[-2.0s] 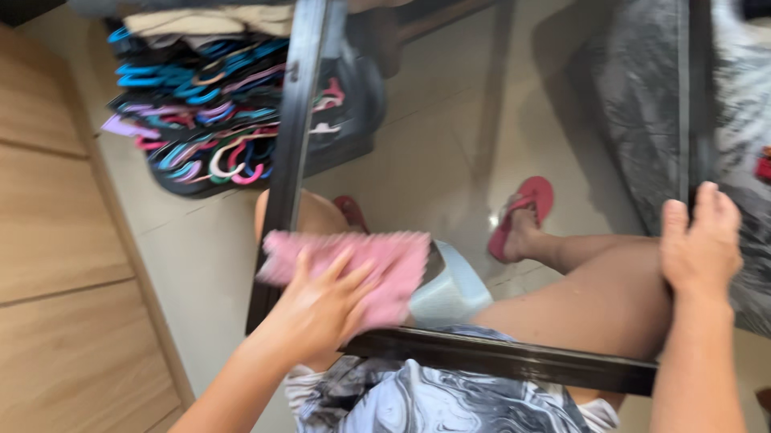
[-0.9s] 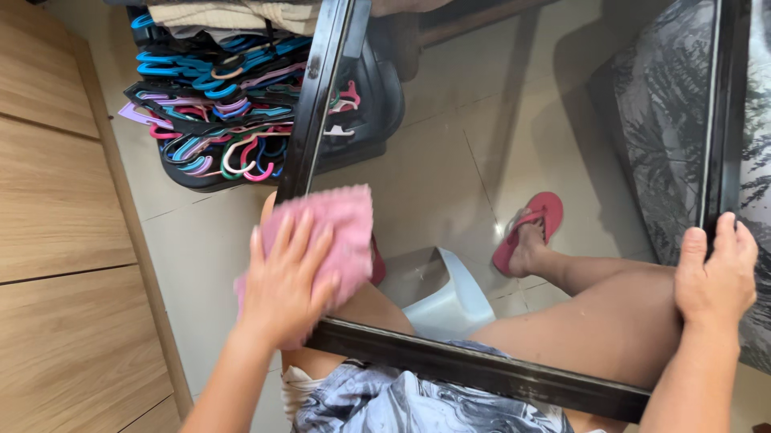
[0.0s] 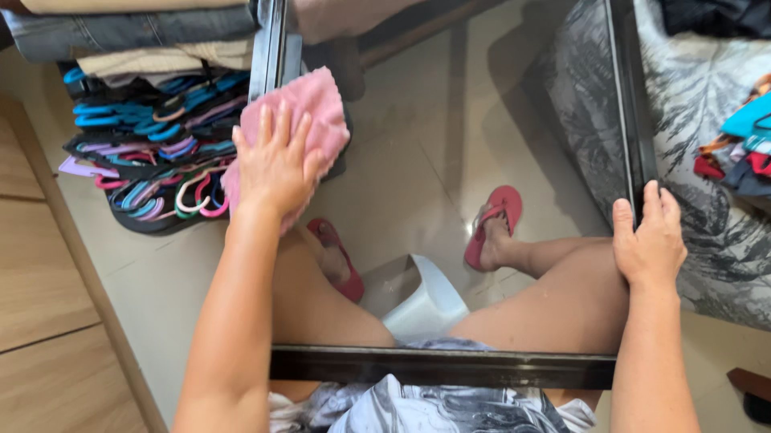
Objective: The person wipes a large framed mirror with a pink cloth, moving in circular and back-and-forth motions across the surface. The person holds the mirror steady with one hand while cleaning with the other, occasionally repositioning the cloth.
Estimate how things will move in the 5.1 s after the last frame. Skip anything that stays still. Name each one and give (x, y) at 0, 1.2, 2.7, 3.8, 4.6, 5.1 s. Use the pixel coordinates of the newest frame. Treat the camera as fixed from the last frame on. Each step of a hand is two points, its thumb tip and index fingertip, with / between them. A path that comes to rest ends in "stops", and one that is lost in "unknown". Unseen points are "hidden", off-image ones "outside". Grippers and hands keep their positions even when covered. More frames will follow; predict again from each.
pink cleaning cloth: (289, 142) (169, 367) (373, 154) (311, 171) (557, 112) (601, 186)
large black-framed mirror panel: (446, 174) (457, 170) (445, 167) (439, 146) (440, 77) (452, 69)
left hand: (320, 158)/(306, 118) (146, 376)/(177, 343) (400, 158)/(393, 115) (347, 187)/(334, 146) (592, 113)/(588, 71) (627, 186)/(637, 140)
right hand: (621, 205)/(655, 184) (628, 203)/(667, 181) (625, 209)/(659, 188) (626, 211)/(654, 190) (667, 197)/(619, 192) (702, 201)/(619, 194)

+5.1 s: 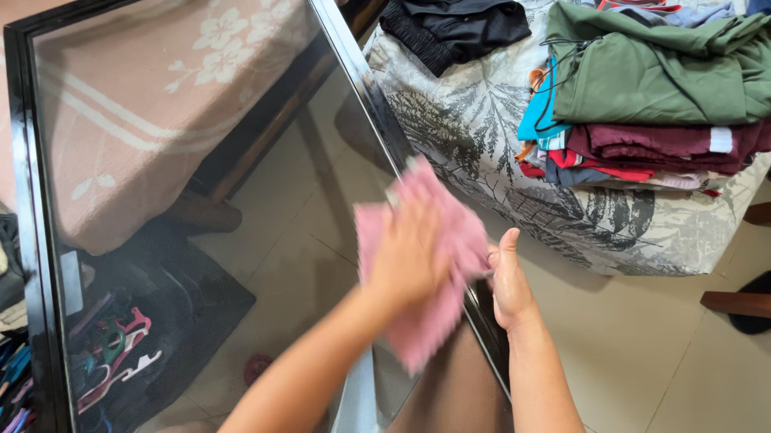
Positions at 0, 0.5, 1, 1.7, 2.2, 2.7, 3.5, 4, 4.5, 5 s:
pink cleaning cloth: (424, 259) (404, 248) (356, 171) (353, 293) (302, 232) (287, 251) (312, 267) (256, 251) (255, 266) (255, 266)
large black-framed mirror panel: (229, 223) (233, 236) (236, 224) (243, 245) (253, 245) (251, 243) (247, 243) stops
left hand: (446, 248)/(434, 200) (436, 245)/(419, 203) (384, 170)/(365, 137) (380, 303)/(371, 253) (340, 237)/(312, 201) (315, 249)/(295, 209) (341, 261)/(326, 218) (284, 239)/(255, 211) (364, 207)/(363, 200) (369, 208)/(365, 199)

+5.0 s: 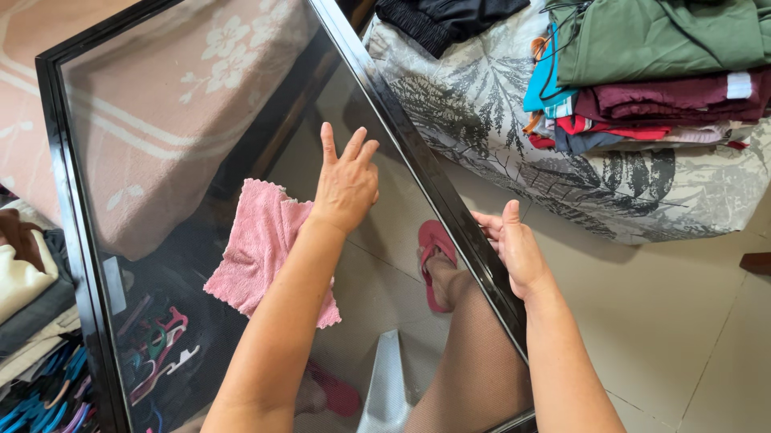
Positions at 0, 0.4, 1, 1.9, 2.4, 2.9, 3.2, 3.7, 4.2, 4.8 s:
pink cleaning cloth: (267, 253) (267, 253) (267, 253) (238, 225) (251, 320) (233, 333) (227, 395) (174, 276) (158, 425) (162, 402)
large black-framed mirror panel: (253, 229) (258, 229) (256, 229) (287, 239) (305, 234) (305, 231) (307, 223) (305, 234) (330, 219) (329, 222)
left hand: (373, 186)/(368, 177) (344, 165)/(347, 168) (369, 207)/(356, 159) (269, 218)/(244, 187) (278, 311)/(258, 270) (258, 330)/(237, 296) (257, 381)/(232, 340) (202, 266)/(167, 240) (174, 401)/(131, 375) (182, 393)/(151, 362)
right hand: (515, 202)/(468, 215) (516, 202)/(467, 215) (517, 201)/(470, 214) (534, 200)/(485, 216) (546, 198)/(497, 215) (545, 191)/(496, 211) (548, 189)/(504, 211) (546, 185)/(496, 207) (530, 210)/(514, 203) (529, 203)/(517, 209)

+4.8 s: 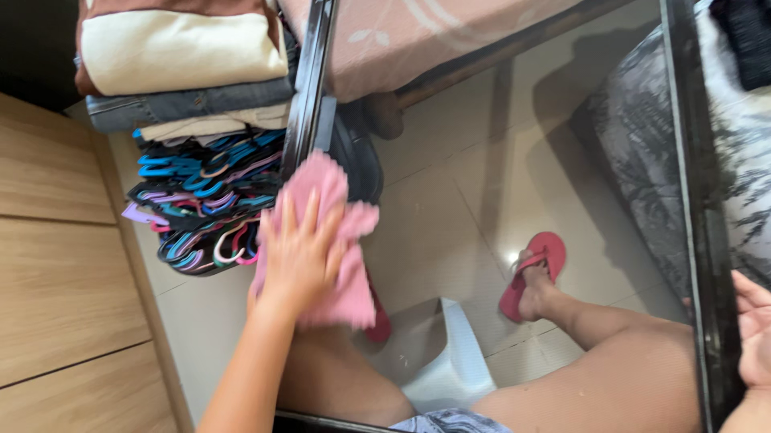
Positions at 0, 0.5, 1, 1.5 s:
pink cleaning cloth: (316, 243) (329, 145) (369, 323) (405, 127)
large black-framed mirror panel: (494, 180) (492, 178) (488, 175) (479, 175)
left hand: (346, 246)/(338, 205) (357, 139)/(348, 102) (404, 334)/(413, 286) (438, 126)/(428, 90)
right hand: (755, 282)/(715, 279) outside/(716, 266) outside/(712, 268) outside/(705, 261)

